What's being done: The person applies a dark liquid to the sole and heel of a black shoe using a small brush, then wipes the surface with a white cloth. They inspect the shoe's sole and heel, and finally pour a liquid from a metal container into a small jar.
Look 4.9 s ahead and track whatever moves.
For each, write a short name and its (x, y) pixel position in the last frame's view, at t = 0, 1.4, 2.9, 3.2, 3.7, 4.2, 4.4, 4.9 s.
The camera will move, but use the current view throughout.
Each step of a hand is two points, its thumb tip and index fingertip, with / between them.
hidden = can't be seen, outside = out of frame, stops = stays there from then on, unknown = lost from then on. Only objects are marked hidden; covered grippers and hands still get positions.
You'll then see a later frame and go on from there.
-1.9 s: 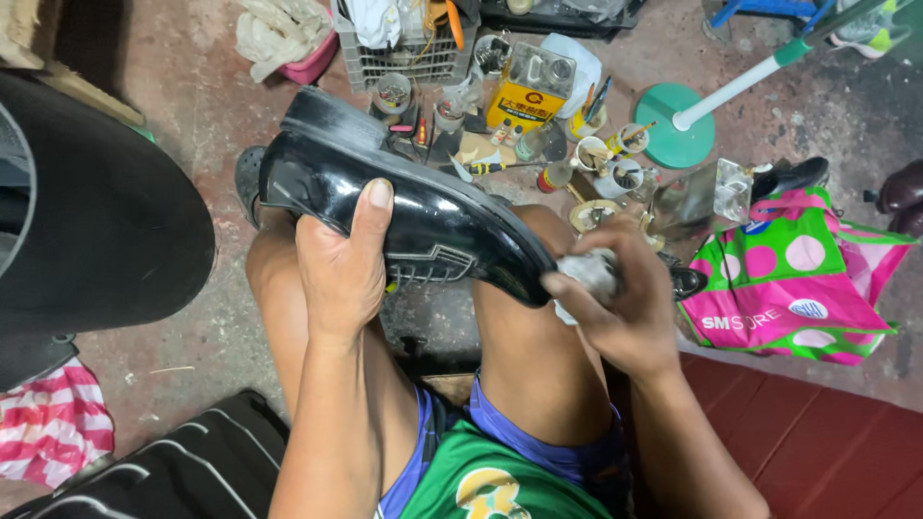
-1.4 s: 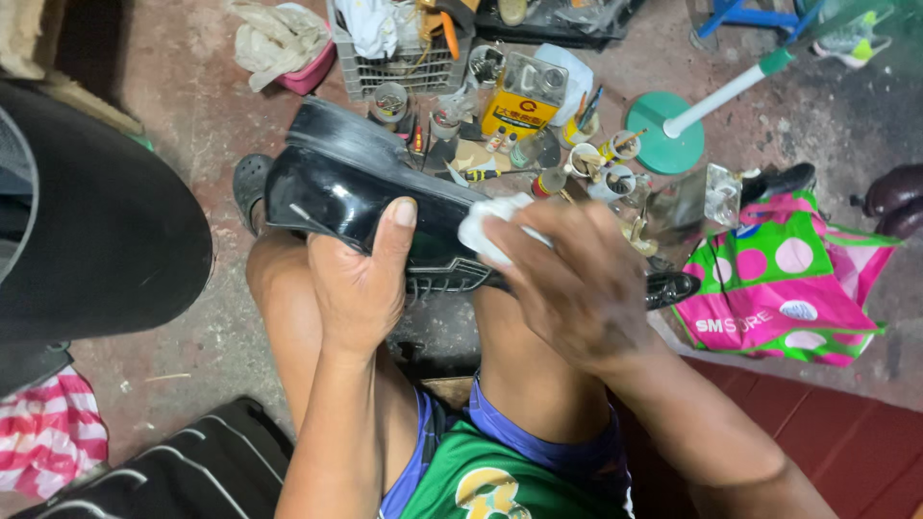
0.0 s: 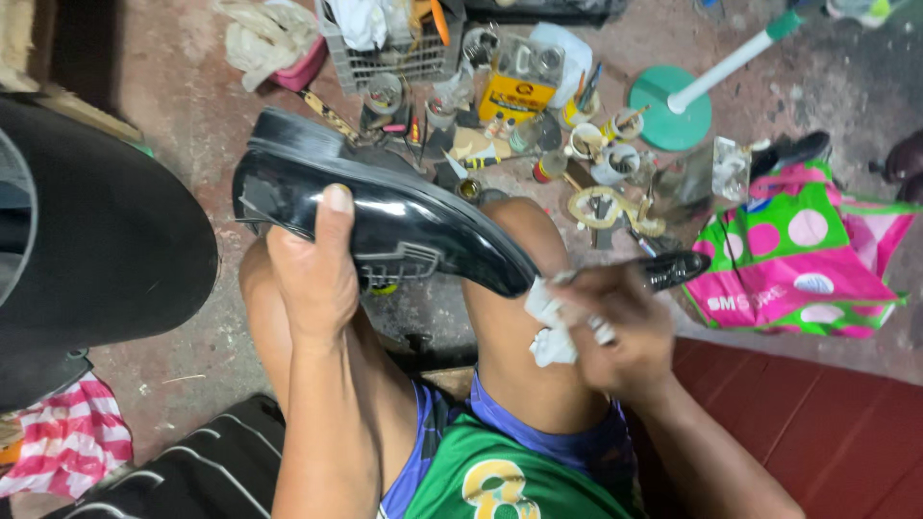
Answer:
black leather lace-up shoe: (382, 209) (375, 209) (349, 215) (319, 226) (321, 262) (358, 263) (355, 254) (397, 227)
crumpled white cloth: (555, 317) (503, 173) (574, 231) (480, 239) (536, 258) (498, 283) (493, 270) (588, 310)
left hand: (335, 192)/(344, 179) (366, 219)/(353, 188) (320, 213)/(321, 189) (264, 217)/(273, 200) (232, 240)/(257, 229) (318, 237)/(336, 245) (325, 234)/(341, 250) (328, 207)/(349, 193)
right hand: (564, 307)/(550, 280) (470, 164)/(483, 155) (574, 200)/(574, 192) (453, 249)/(464, 236) (525, 238)/(519, 234) (470, 262)/(481, 261) (458, 273)/(478, 266) (587, 307)/(624, 286)

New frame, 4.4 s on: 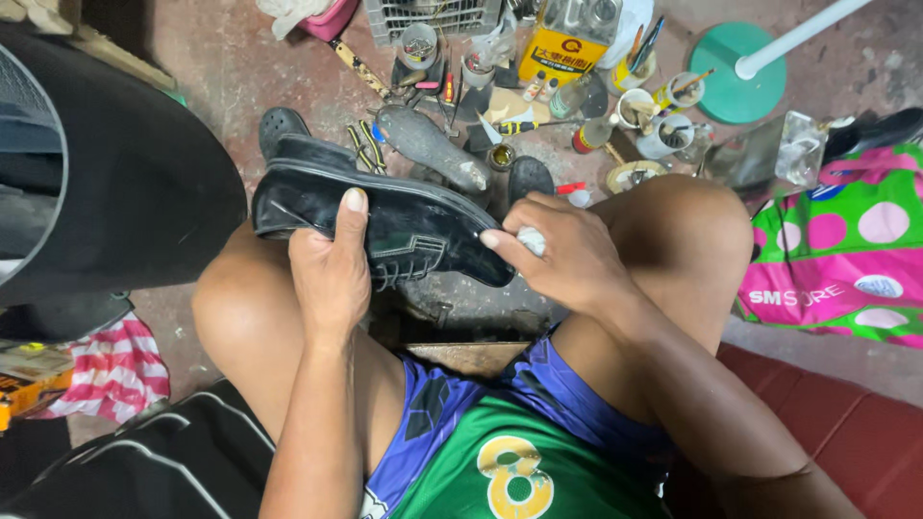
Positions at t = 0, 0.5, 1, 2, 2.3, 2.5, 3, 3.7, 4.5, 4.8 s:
black leather lace-up shoe: (387, 216) (438, 190) (447, 187) (428, 194) (428, 194) (425, 194) (423, 203) (423, 200) (381, 205) (312, 238)
crumpled white cloth: (531, 242) (643, 293) (578, 256) (595, 290) (591, 220) (605, 242) (587, 265) (588, 222) (523, 231) (510, 269)
left hand: (356, 194)/(373, 212) (359, 165)/(382, 151) (405, 173)/(420, 160) (375, 175)/(381, 151) (386, 181)/(391, 156) (383, 185)/(386, 157) (388, 207)/(376, 163) (404, 212)/(387, 169) (332, 213)/(333, 183) (329, 217)/(301, 263)
right hand: (493, 243)/(515, 237) (637, 294)/(683, 273) (554, 245)/(568, 250) (582, 298)/(604, 306) (536, 259)/(539, 262) (558, 281)/(552, 274) (549, 258)/(573, 226) (501, 236)/(563, 202) (528, 191)/(510, 218) (523, 285)/(522, 237)

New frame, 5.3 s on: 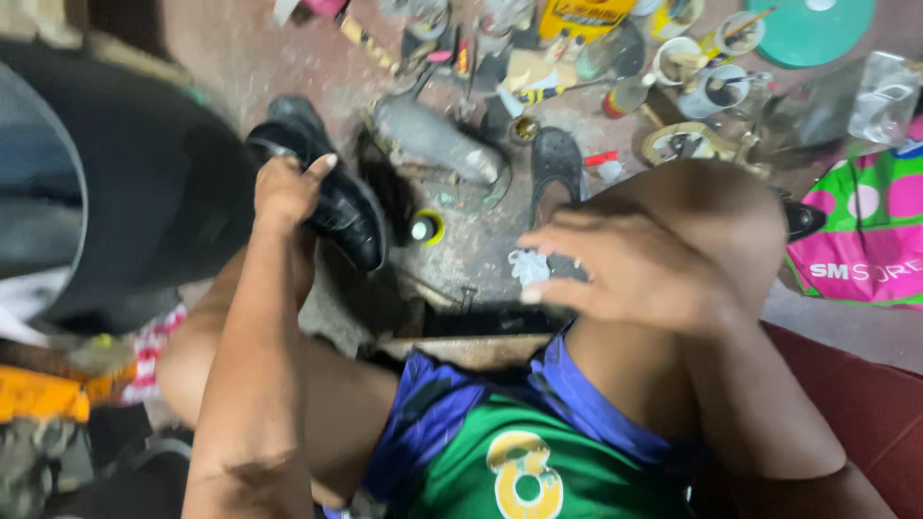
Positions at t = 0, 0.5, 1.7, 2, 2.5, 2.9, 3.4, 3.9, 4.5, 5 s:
black leather lace-up shoe: (329, 195) (287, 154) (321, 139) stops
black leather lace-up shoe: (802, 221) (802, 221) (802, 221) (802, 221) (761, 132) (895, 143) hidden hidden hidden outside
left hand: (331, 160)/(299, 182) (331, 153)/(282, 162) (342, 135)/(321, 163) (325, 163)/(311, 186) (299, 182)/(280, 189) (263, 138)/(268, 149) (467, 444)/(438, 285) (252, 348)/(318, 272) (183, 324)/(219, 243) (277, 342)/(203, 241)
right hand: (534, 301)/(518, 243) (792, 152)/(777, 155) (596, 231)/(594, 236) (740, 160)/(749, 168) (753, 178)/(752, 192) (772, 211)/(774, 211) (840, 437)/(867, 276) (448, 402)/(429, 369) (414, 405)/(373, 289) (390, 380)/(388, 296)

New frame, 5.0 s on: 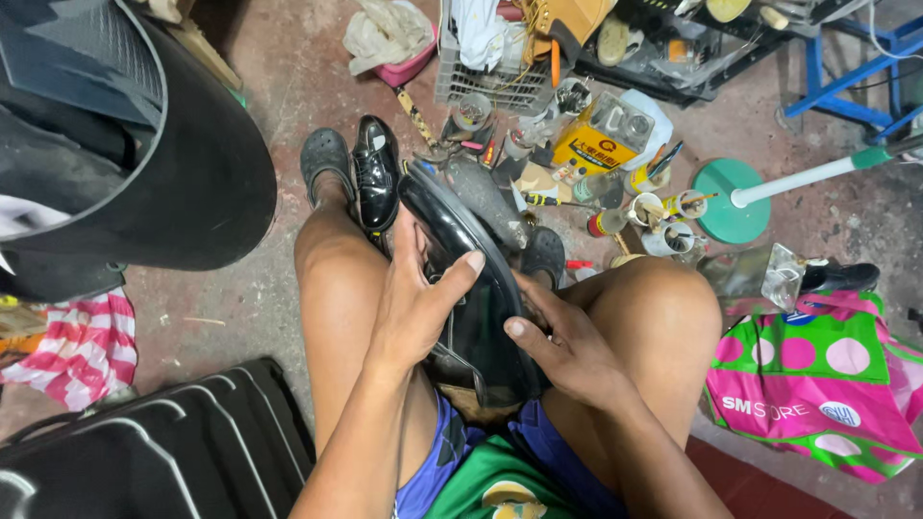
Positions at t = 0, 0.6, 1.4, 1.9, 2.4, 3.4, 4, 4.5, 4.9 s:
black leather lace-up shoe: (473, 288) (480, 250) (484, 262) (482, 269) (491, 268) (494, 261) (491, 253) (488, 258) (469, 284)
left hand: (475, 261)/(433, 182) (468, 290)/(404, 170) (465, 316)/(385, 179) (463, 329)/(387, 194) (466, 329)/(400, 195) (475, 325)/(408, 187) (472, 310)/(407, 178) (488, 290)/(413, 178) (477, 278)/(394, 183)
right hand: (508, 326)/(504, 274) (493, 332)/(545, 248) (509, 346)/(568, 258) (526, 336)/(576, 264) (530, 333)/(577, 264) (514, 342)/(567, 261) (506, 341)/(566, 262) (505, 343)/(532, 264) (498, 332)/(496, 271)

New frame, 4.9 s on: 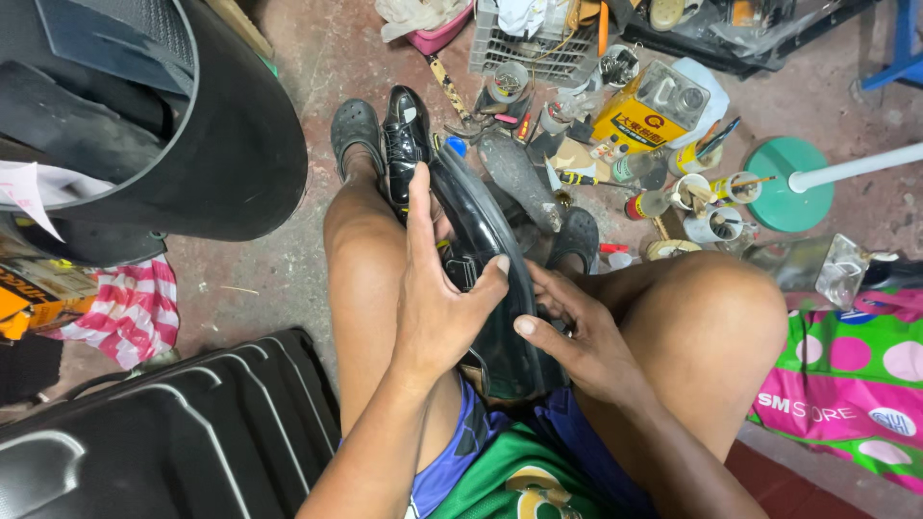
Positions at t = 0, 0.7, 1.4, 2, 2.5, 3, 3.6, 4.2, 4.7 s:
black leather lace-up shoe: (490, 274) (493, 281) (501, 292) (489, 292) (481, 294) (497, 318) (497, 343) (518, 344) (490, 302)
left hand: (498, 270)/(412, 165) (504, 280)/(418, 163) (503, 261)/(426, 178) (472, 227)/(419, 171) (435, 223)/(433, 197) (453, 246)/(494, 261) (533, 301)/(529, 327) (510, 312)/(555, 320) (407, 258)/(456, 239)
right hand: (519, 327)/(521, 261) (515, 327)/(517, 264) (536, 312)/(513, 278) (545, 304)/(516, 267) (557, 360)/(519, 279) (564, 359)/(533, 294) (552, 335)/(522, 304) (548, 358)/(528, 322) (535, 496)/(509, 390)

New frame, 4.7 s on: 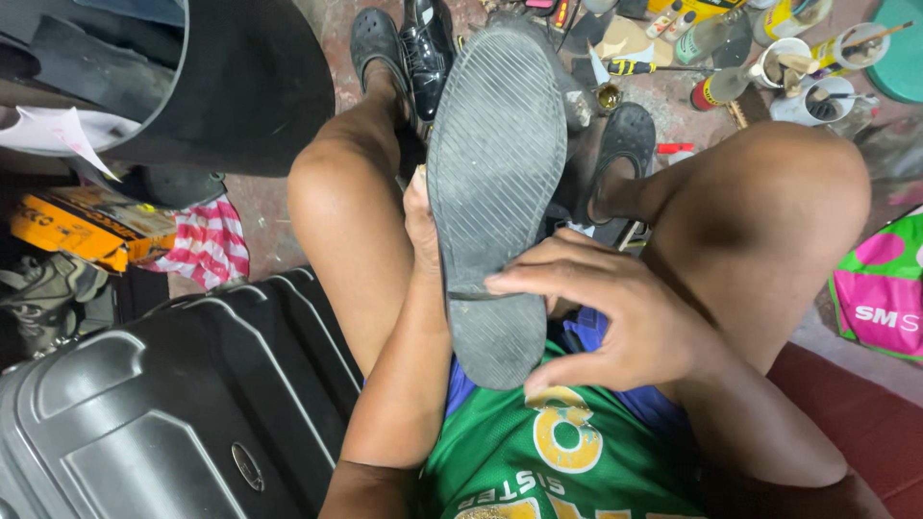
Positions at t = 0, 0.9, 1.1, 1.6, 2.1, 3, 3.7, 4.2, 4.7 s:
black leather lace-up shoe: (495, 202) (450, 206) (445, 207) (457, 204) (479, 202) (531, 217) (533, 238) (528, 252) (546, 231)
left hand: (416, 169)/(469, 147) (410, 177)/(472, 152) (405, 177)/(468, 150) (379, 168)/(452, 131) (385, 164)/(465, 124) (511, 148)/(527, 111) (584, 216)/(563, 149) (586, 243)/(555, 188) (581, 235)/(552, 175)
right hand: (535, 391)/(502, 283) (510, 402)/(487, 296) (511, 404)/(490, 295) (516, 399)/(495, 290) (541, 384)/(507, 278) (569, 371)/(564, 272) (727, 270)/(764, 219) outside (908, 194)/outside

